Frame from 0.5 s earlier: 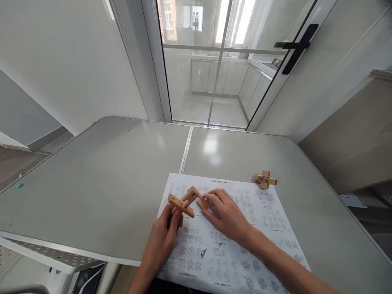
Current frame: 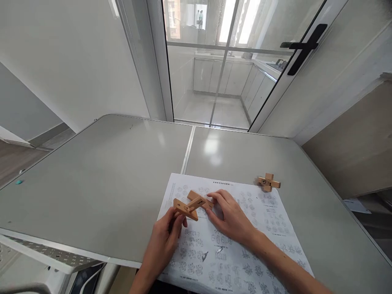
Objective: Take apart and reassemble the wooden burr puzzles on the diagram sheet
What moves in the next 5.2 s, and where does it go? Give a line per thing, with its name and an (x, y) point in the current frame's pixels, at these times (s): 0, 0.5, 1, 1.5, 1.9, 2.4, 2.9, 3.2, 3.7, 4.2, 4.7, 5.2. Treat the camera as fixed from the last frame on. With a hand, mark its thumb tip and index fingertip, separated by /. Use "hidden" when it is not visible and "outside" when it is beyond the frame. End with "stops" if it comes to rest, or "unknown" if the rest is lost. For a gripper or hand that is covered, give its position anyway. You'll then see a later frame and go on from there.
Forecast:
brown wooden cross puzzle: (187, 209) (187, 207) (192, 210) (201, 209) (201, 208) (201, 209) (198, 213) (199, 214) (199, 214) (199, 214) (198, 209) (202, 202)
flat slotted wooden piece: (197, 198) (208, 190) (202, 210) (198, 221) (198, 222) (200, 219) (197, 215) (199, 216) (197, 216) (197, 217) (197, 210) (201, 202)
left hand: (183, 215)/(184, 224) (183, 213)/(185, 221) (189, 222)/(191, 214) (190, 225)/(194, 221) (190, 224)/(193, 223) (190, 224)/(192, 222) (191, 224)/(193, 220) (190, 225)/(193, 220) (190, 226)/(192, 222) (189, 227)/(192, 226) (190, 227)/(192, 230) (188, 222)/(189, 222)
right hand: (209, 208)/(205, 199) (217, 195)/(217, 201) (209, 222)/(212, 225) (206, 234)/(215, 237) (206, 237)/(217, 239) (206, 232)/(218, 236) (203, 224)/(211, 234) (203, 227)/(213, 238) (204, 225)/(211, 238) (203, 223)/(204, 236) (206, 215)/(203, 227) (210, 204)/(208, 217)

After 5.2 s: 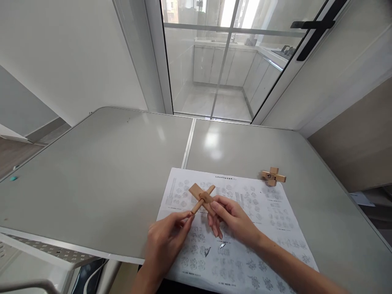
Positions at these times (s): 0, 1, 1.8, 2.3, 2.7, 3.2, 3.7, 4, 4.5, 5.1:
brown wooden cross puzzle: (203, 198) (255, 168) stops
right hand: (212, 200)/(209, 213) (241, 174)/(240, 181) (212, 199)/(214, 206) stops

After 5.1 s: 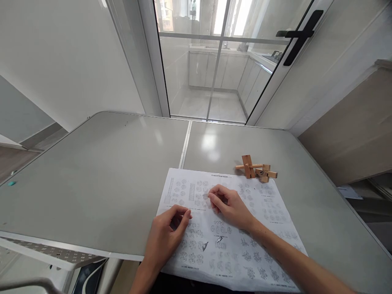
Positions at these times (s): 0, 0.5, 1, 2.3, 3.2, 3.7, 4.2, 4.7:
light wooden block burr puzzle: (265, 173) (265, 173) (267, 170) (280, 166) (221, 191) (217, 179) stops
left hand: (190, 213)/(190, 219) (190, 213)/(189, 220) (189, 213)/(190, 220) (190, 212)/(189, 219) (225, 206)/(226, 181) (221, 191)/(222, 173) (223, 196)/(222, 172) (225, 192)/(219, 170)
right hand: (209, 194)/(211, 202) (261, 166)/(259, 185) (264, 168)/(268, 179) (273, 159)/(264, 170) (214, 201)/(223, 210) (222, 184)/(220, 196) (221, 185)/(224, 196) (221, 183)/(220, 181)

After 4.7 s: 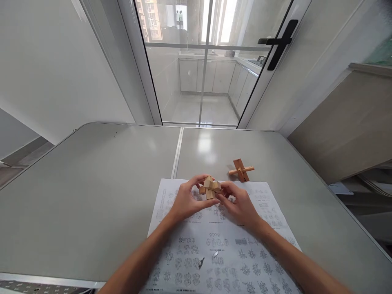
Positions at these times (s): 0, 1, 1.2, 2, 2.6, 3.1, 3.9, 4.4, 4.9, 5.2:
light wooden block burr puzzle: (210, 188) (208, 194) (209, 194) (200, 191) stops
light notched wooden block: hidden hidden hidden (213, 187) (209, 190) (212, 192) (188, 179) (187, 193) (193, 193) hidden
light notched wooden block: hidden hidden hidden (220, 179) (218, 185) (222, 191) (210, 193) (213, 186) (207, 190) hidden
left hand: (220, 203)/(212, 179) (219, 206)/(214, 184) (219, 206)/(215, 185) (208, 199)/(205, 179) (215, 194)/(211, 198) (213, 195)/(215, 192) (190, 185)/(187, 186) (191, 198)/(181, 208) (201, 203)/(195, 181) (207, 202)/(205, 182)
right hand: (216, 193)/(214, 191) (215, 196)/(210, 189) (216, 195)/(211, 190) (223, 183)/(218, 182) (221, 187)/(218, 189) (226, 192)/(219, 192) (219, 196)/(214, 198) (216, 190)/(215, 189) (210, 198)/(207, 191) (213, 200)/(206, 194)

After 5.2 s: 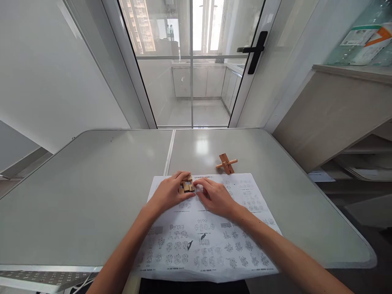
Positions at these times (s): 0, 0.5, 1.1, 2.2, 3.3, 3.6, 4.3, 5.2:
brown wooden cross puzzle: (227, 164) (227, 164) (227, 164) (227, 164) (215, 197) (206, 225) (199, 227) (186, 232)
light wooden block burr puzzle: (187, 185) (173, 185) (167, 189) stops
left hand: (194, 194)/(193, 176) (180, 190)/(178, 178) (178, 201)/(176, 189) (174, 234)/(173, 241) (174, 234)/(173, 242) (175, 234)/(174, 241) (173, 234)/(174, 231) (194, 264)/(178, 204)
right hand: (200, 191)/(193, 187) (200, 190)/(194, 188) (200, 191)/(194, 190) (226, 186)/(222, 179) (219, 193)/(223, 197) (209, 215)/(214, 220) (205, 224)/(214, 236) (190, 224)/(199, 232)

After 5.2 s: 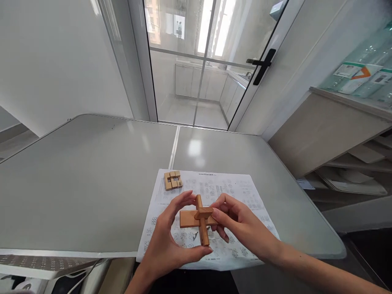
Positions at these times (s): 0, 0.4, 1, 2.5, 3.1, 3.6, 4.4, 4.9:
brown wooden cross puzzle: (202, 217) (193, 218) (190, 220) (189, 221) (187, 222) (187, 225) (191, 218) (193, 222)
left hand: (208, 247)/(192, 192) (198, 239)/(194, 201) (192, 238)/(193, 203) (196, 262)/(188, 201) (191, 251)/(189, 204) (195, 258)/(189, 205) (191, 227)/(196, 203) (193, 232)/(198, 204)
right hand: (212, 206)/(214, 217) (202, 210)/(201, 215) (199, 212)/(199, 217) (205, 218)/(196, 212) (202, 225)/(191, 222) (202, 229)/(195, 228) (201, 219)/(200, 221) (203, 218)/(202, 230)

